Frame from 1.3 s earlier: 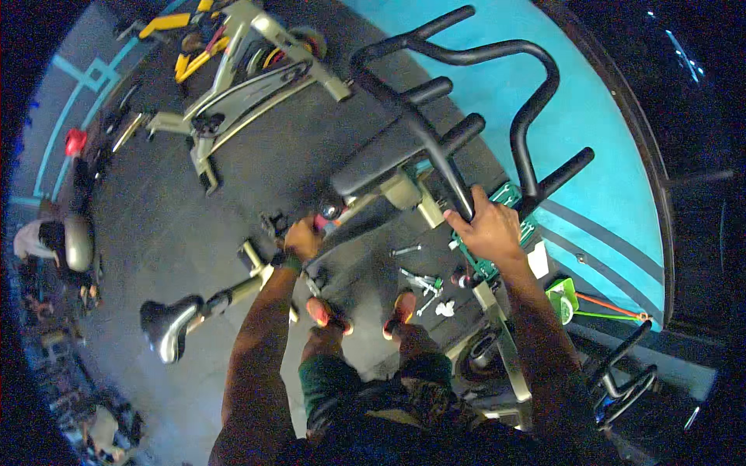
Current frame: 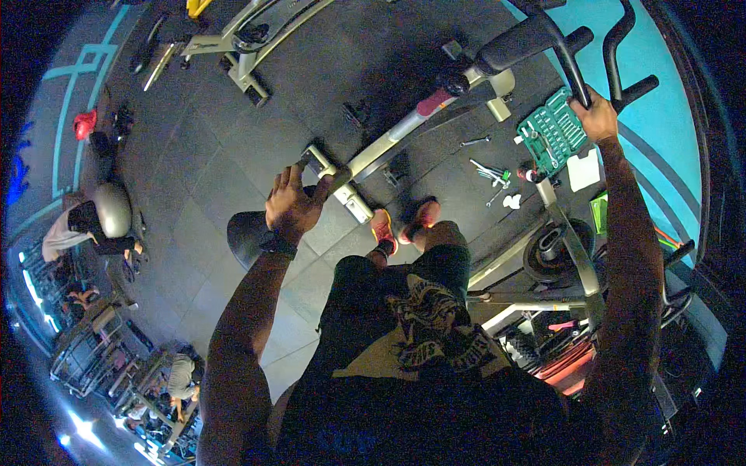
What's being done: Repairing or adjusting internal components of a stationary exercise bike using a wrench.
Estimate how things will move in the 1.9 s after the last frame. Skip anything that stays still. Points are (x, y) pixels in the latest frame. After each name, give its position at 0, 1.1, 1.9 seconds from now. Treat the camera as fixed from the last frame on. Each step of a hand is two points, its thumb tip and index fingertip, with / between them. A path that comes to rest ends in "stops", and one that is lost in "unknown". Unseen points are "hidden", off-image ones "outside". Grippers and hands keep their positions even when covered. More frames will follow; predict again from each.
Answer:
left hand: (329, 181)/(305, 164) (324, 188)/(310, 184) (322, 189)/(309, 185)

